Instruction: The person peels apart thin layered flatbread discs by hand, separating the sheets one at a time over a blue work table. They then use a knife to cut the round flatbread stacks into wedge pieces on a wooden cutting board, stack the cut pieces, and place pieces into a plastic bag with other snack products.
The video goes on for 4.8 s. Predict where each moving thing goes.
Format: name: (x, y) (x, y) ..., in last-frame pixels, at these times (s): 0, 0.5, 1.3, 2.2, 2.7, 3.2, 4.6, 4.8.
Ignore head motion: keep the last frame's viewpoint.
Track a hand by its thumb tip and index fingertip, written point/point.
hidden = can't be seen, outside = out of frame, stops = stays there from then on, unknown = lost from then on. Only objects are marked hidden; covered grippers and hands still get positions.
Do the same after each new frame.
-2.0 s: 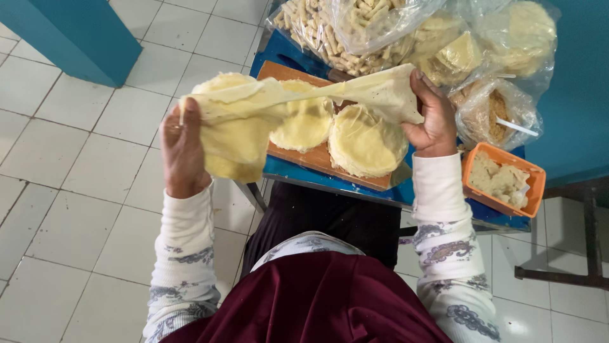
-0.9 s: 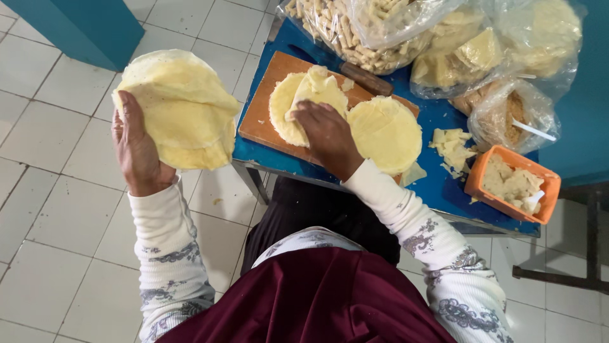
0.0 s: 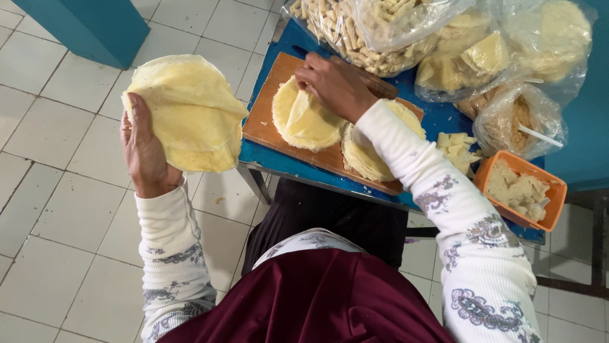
stack of thin yellow flatbread discs: (187, 112) (192, 115) (274, 116) (209, 121) (200, 108) (246, 86) (321, 86) (319, 91)
thin flatbread sheet: hidden hidden hidden (322, 90) (310, 107) (313, 109) hidden hidden
left hand: (130, 98)/(150, 80) (134, 99)/(154, 81) (234, 85)/(251, 75) (171, 86)/(186, 86) (158, 104)/(169, 84) (205, 89)/(221, 63) (302, 96)/(312, 75) (302, 95)/(317, 77)
right hand: (303, 87)/(308, 85) (343, 89)/(351, 94) (329, 104)/(326, 84) (328, 55)/(328, 56) (334, 87)/(330, 74) (333, 101)/(336, 78) (372, 88)/(354, 79) (348, 95)/(333, 79)

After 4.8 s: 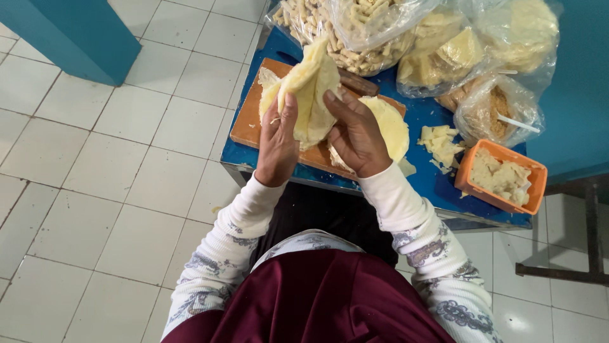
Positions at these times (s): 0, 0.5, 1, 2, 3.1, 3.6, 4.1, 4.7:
stack of thin yellow flatbread discs: (304, 93) (293, 98) (224, 89) (237, 80) (311, 91) (299, 91) (288, 100) (213, 97)
thin flatbread sheet: hidden (328, 98) (340, 96) (291, 109) (291, 109) hidden hidden hidden
thin flatbread sheet: hidden hidden hidden hidden hidden (339, 103) (326, 100) (346, 90)
left hand: (288, 98)/(302, 80) (261, 87)/(293, 71) (168, 99)/(192, 71) (192, 94)/(219, 66) (298, 109)/(298, 68) (282, 102)/(295, 85) (271, 98)/(292, 81) (166, 96)/(184, 74)
right hand: (333, 96)/(318, 81) (354, 104)/(337, 95) (397, 84)/(382, 70) (303, 120)/(298, 95) (321, 105)/(325, 106) (367, 93)/(353, 84) (344, 101)/(332, 89) (392, 71)/(377, 66)

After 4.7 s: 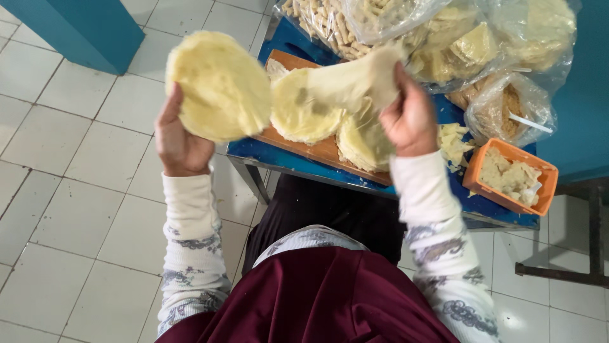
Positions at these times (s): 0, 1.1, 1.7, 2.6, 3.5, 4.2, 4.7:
stack of thin yellow flatbread discs: (219, 88) (290, 70) (312, 84) (316, 88) (288, 99) (280, 109) (283, 97)
thin flatbread sheet: hidden hidden hidden hidden (327, 109) (322, 108) (323, 92)
left hand: (171, 86)/(190, 63) (257, 82)/(290, 62) (317, 105)/(314, 73) (312, 105)/(308, 73) (263, 92)/(279, 76) (256, 78)/(257, 67) (269, 83)/(269, 64)
right hand: (402, 66)/(387, 60) (290, 112)/(297, 91) (324, 101)/(319, 100) (331, 102)/(330, 107) (346, 97)/(338, 85) (333, 100)/(335, 84) (339, 103)/(327, 84)

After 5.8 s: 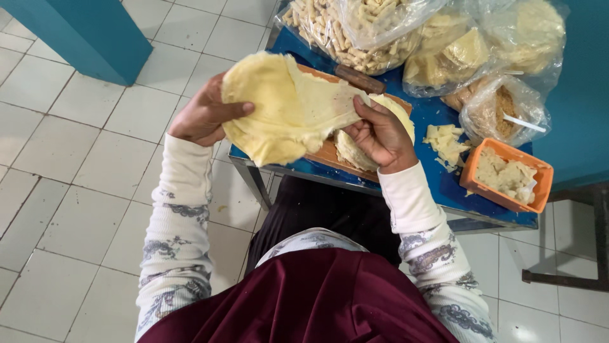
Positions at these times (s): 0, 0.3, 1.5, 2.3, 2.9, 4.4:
stack of thin yellow flatbread discs: (266, 107) (243, 101) (265, 74) (288, 103) (203, 88) (317, 84)
thin flatbread sheet: (325, 105) (330, 104) (307, 112) hidden hidden hidden
thin flatbread sheet: hidden hidden hidden (330, 100) (310, 107) (295, 104)
left hand: (253, 109)/(264, 73) (225, 104)/(232, 76) (225, 84)/(255, 65) (281, 97)/(288, 84) (169, 90)/(189, 73) (304, 104)/(327, 90)
right hand: (363, 102)/(350, 94) (374, 96)/(361, 89) (318, 107)/(316, 91) (350, 86)/(332, 82) (322, 130)/(304, 107) (318, 115)/(325, 111)

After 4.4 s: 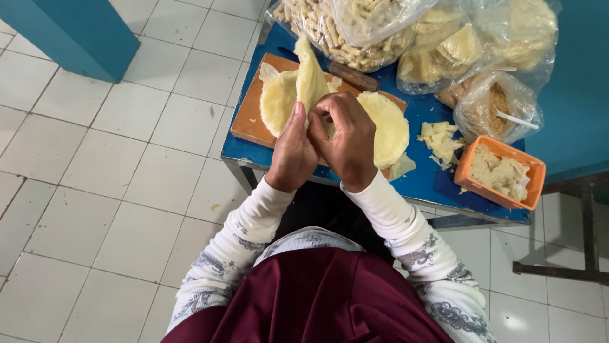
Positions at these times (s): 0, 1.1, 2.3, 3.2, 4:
stack of thin yellow flatbread discs: (310, 81) (324, 101) (294, 111) (176, 85) (296, 67)
thin flatbread sheet: hidden hidden (338, 108) (299, 102) (275, 90)
left hand: (297, 102)/(320, 87) (306, 108)/(320, 89) (283, 98)/(287, 86) (142, 107)/(151, 76) (288, 105)/(300, 80)
right hand: (311, 113)/(319, 110) (331, 118)/(337, 117) (364, 99)/(351, 89) (297, 121)/(286, 107) (288, 98)/(303, 80)

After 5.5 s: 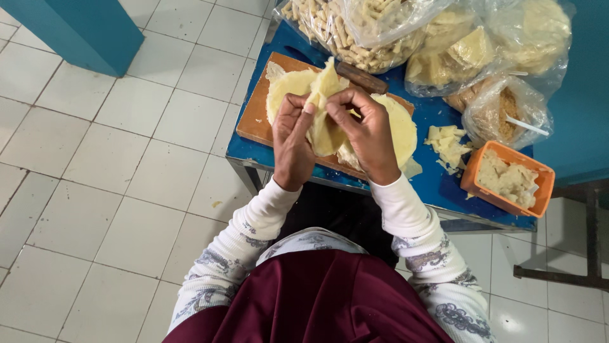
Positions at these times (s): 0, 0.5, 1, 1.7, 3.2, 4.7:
stack of thin yellow flatbread discs: (324, 107) (305, 97) (314, 106) (312, 110) (280, 109) (217, 82)
thin flatbread sheet: hidden hidden hidden hidden (324, 109) (307, 106)
left hand: (309, 105)/(311, 104) (270, 94)/(277, 91) (299, 102)/(298, 98) (291, 107)/(287, 111) (265, 103)/(268, 87) (176, 91)/(197, 65)
right hand: (330, 107)/(329, 109) (364, 100)/(345, 89) (346, 103)/(331, 89) (333, 113)/(343, 94) (334, 110)/(323, 95) (310, 142)/(302, 117)

